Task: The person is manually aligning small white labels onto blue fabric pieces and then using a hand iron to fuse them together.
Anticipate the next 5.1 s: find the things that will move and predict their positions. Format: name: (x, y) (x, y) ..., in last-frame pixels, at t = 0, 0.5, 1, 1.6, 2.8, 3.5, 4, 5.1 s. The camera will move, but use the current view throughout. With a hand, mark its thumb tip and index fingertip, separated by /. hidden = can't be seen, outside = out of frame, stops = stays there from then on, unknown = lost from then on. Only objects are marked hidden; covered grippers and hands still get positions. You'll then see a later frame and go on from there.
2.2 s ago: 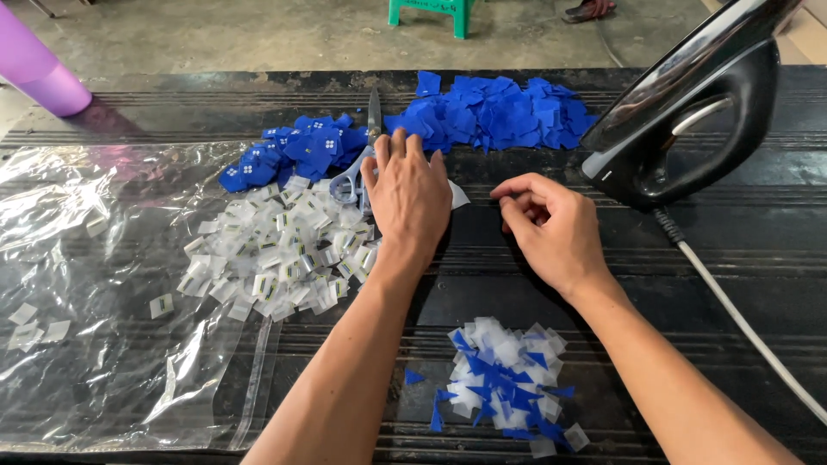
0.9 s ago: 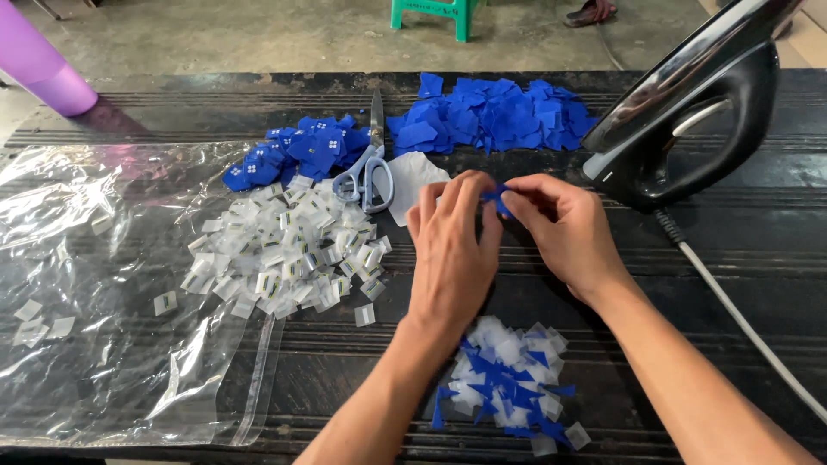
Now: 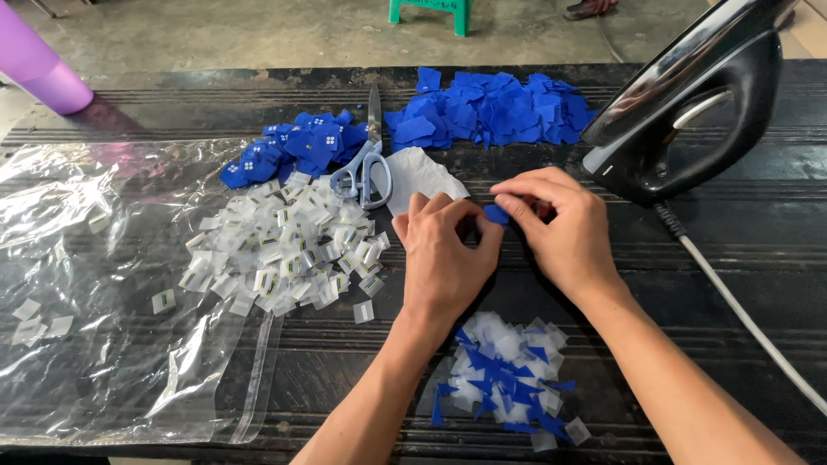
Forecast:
small translucent white label: hidden hidden hidden hidden (322, 183) (491, 198) (500, 204) (501, 202)
left hand: (486, 226)/(485, 232) (474, 217)/(472, 210) (454, 219)/(443, 190) (356, 210)/(353, 183) (317, 158)/(328, 151) (483, 201)/(483, 178) (498, 209)/(497, 198) (491, 203)/(498, 199)
right hand: (497, 195)/(495, 189) (490, 216)/(494, 206) (492, 213)/(496, 204) (493, 209)/(497, 204) (512, 211)/(501, 204) (506, 206)/(506, 184) (503, 210)/(503, 193) (498, 208)/(507, 188)

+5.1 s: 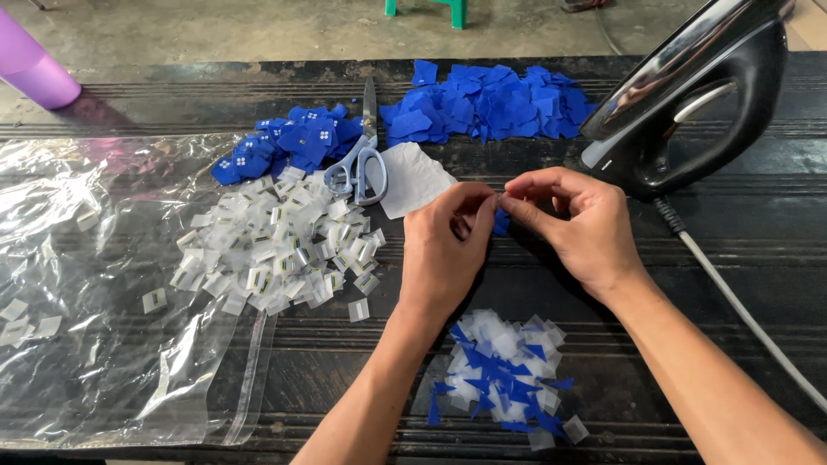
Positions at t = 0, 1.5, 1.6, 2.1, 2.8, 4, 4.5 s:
left hand: (489, 199)/(496, 195) (491, 222)/(485, 210) stops
right hand: (495, 204)/(505, 183) (500, 219)/(501, 194) (500, 220)/(501, 192) (498, 220)/(499, 184) (498, 218)/(498, 184) (499, 221)/(497, 185) (514, 206)/(508, 176)

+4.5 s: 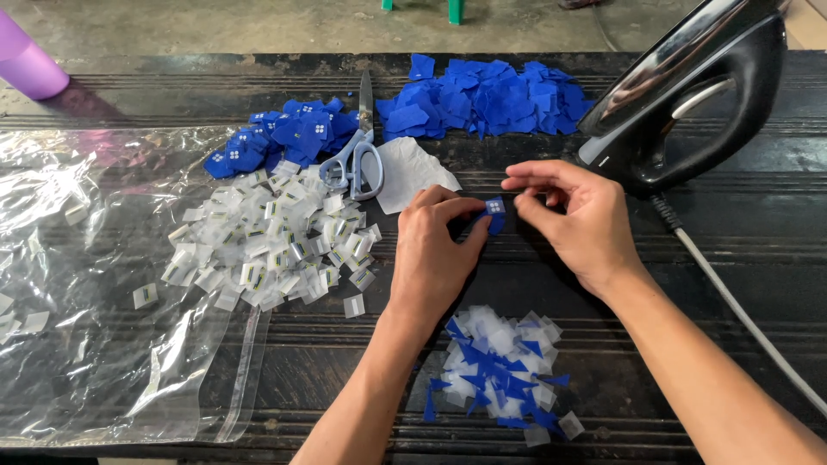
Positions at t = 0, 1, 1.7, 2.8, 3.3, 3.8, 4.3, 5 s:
black clothes iron: (689, 92) (689, 92) (689, 92) (689, 92) (689, 92) (689, 92) (697, 89) (670, 140)
white pressing sheet: (413, 172) (490, 170) (508, 209) (500, 220) (501, 219) (508, 221) (514, 222) (514, 223)
left hand: (486, 217)/(484, 204) (498, 218)/(510, 202) (470, 194)/(456, 168) (499, 224)/(478, 201) (492, 231)/(478, 201) (495, 233)/(480, 201) (498, 228)/(481, 196) (501, 236)/(480, 197)
right hand: (511, 201)/(505, 171) (556, 148)/(534, 149) (518, 185)/(532, 168) (501, 210)/(500, 194) (505, 212)/(502, 197) (546, 176)/(533, 164) (682, 109)/(733, 123) (650, 65)/(702, 104)

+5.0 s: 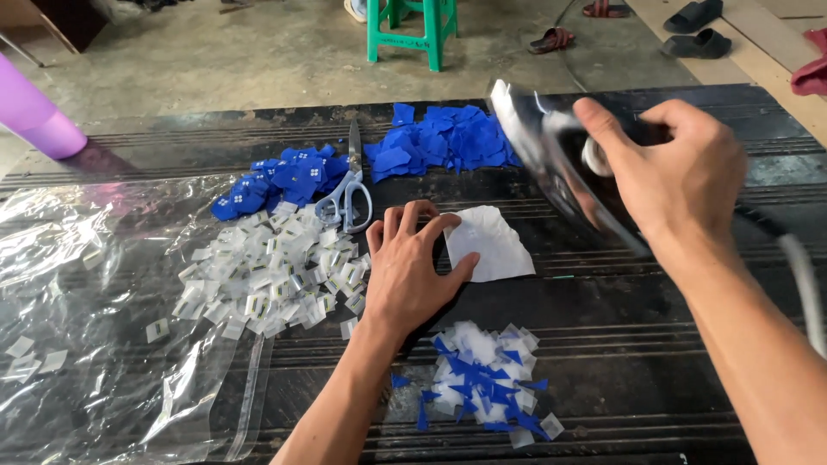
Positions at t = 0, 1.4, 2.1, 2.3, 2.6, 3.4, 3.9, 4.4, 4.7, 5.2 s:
black clothes iron: (607, 168) (608, 228) (610, 224) (613, 198) (591, 125) stops
white pressing sheet: (487, 244) (485, 244) (485, 245) (486, 244) (485, 245) (484, 243) (484, 242) (477, 243) (484, 241) (473, 220)
left hand: (476, 256)/(456, 224) (481, 266)/(456, 225) (481, 266)/(456, 224) (480, 267)/(455, 225) (479, 267)/(455, 226) (478, 266)/(454, 225) (479, 265)/(453, 224) (481, 273)/(458, 216) (482, 283)/(465, 254) (452, 235)/(452, 236)
right hand: (581, 110)/(630, 138) (551, 174)/(591, 199) (559, 173)/(594, 200) (579, 129)/(606, 149) (656, 62)/(636, 104) (656, 114)/(640, 142) (661, 113)/(641, 141) (541, 206)/(552, 210) (537, 221)/(542, 217) (522, 230)/(521, 226)

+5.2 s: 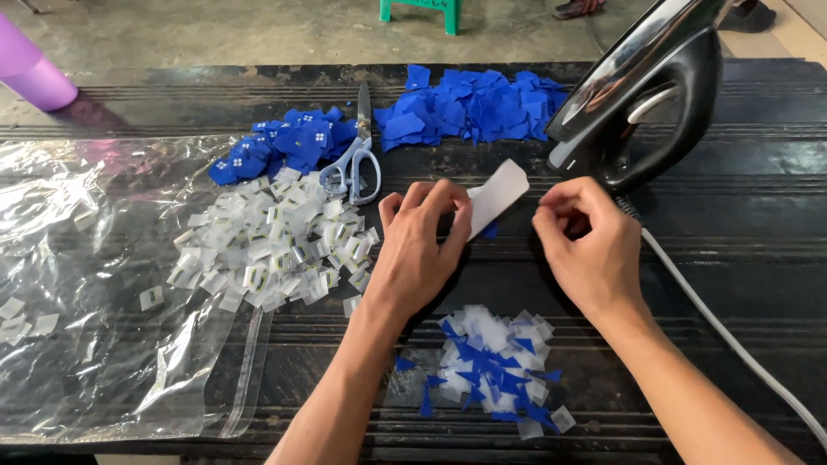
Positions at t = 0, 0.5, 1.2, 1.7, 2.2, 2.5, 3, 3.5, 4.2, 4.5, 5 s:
white pressing sheet: (492, 198) (473, 173) (430, 178) (422, 184) (401, 172) stops
small blue fabric piece: (491, 230) (484, 219) (493, 219) (492, 217) (492, 215) (501, 203) (492, 208) (490, 216) (484, 207) stops
small translucent white label: hidden (486, 208) (494, 207) (494, 206) (495, 205) (508, 197) (496, 200) (494, 210) (487, 202) stops
left hand: (468, 213)/(467, 214) (445, 190)/(448, 187) (456, 200)/(434, 199) (461, 198)/(434, 191) (451, 196)/(403, 172) (497, 219)/(483, 189) (490, 225)/(486, 199) (485, 225)/(482, 206) (475, 208)/(478, 211) (481, 210)/(481, 213) (482, 211)/(482, 212)
right hand: (545, 211)/(545, 206) (496, 226)/(488, 219) (507, 222)/(495, 215) (508, 223)/(495, 215) (505, 222)/(494, 214) (506, 216)/(505, 191) (501, 217)/(501, 194) (497, 222)/(497, 202) (481, 221)/(499, 215) (488, 214)/(493, 206) (487, 212)/(490, 207)

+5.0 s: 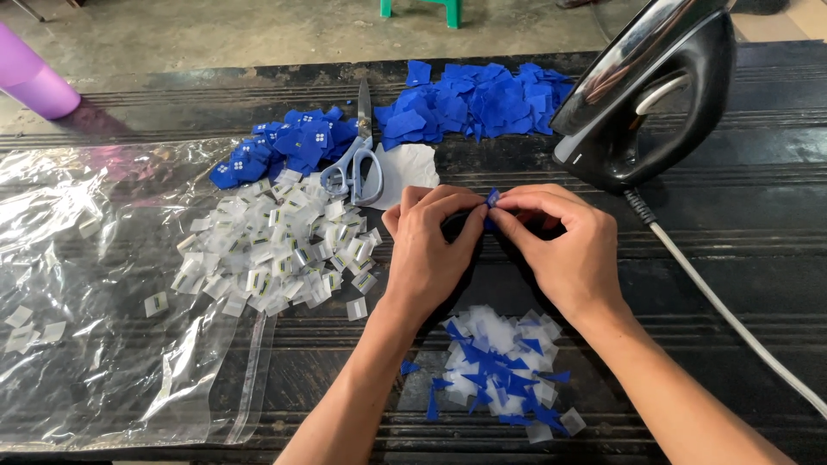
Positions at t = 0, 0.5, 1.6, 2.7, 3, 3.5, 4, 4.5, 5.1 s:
small blue fabric piece: (491, 205) (487, 209) (475, 201) (478, 217) (477, 213) (478, 211) (452, 188) (388, 169) (321, 149)
small translucent white label: (494, 198) (490, 199) (492, 293) hidden hidden hidden hidden hidden hidden
left hand: (486, 209)/(486, 210) (481, 208)/(485, 211) (462, 202)/(464, 200) (470, 204)/(474, 202) (468, 205)/(468, 194) (474, 208)/(465, 187) (442, 186)/(441, 178) (297, 132)/(301, 130) (452, 194)/(454, 179)
right hand: (492, 210)/(495, 205) (494, 208)/(492, 203) (504, 288)/(507, 281) (480, 200)/(485, 176) (480, 204)/(488, 179) (477, 206)/(490, 187) (505, 193)/(503, 185) (504, 200)/(495, 192) (486, 205)/(478, 194)

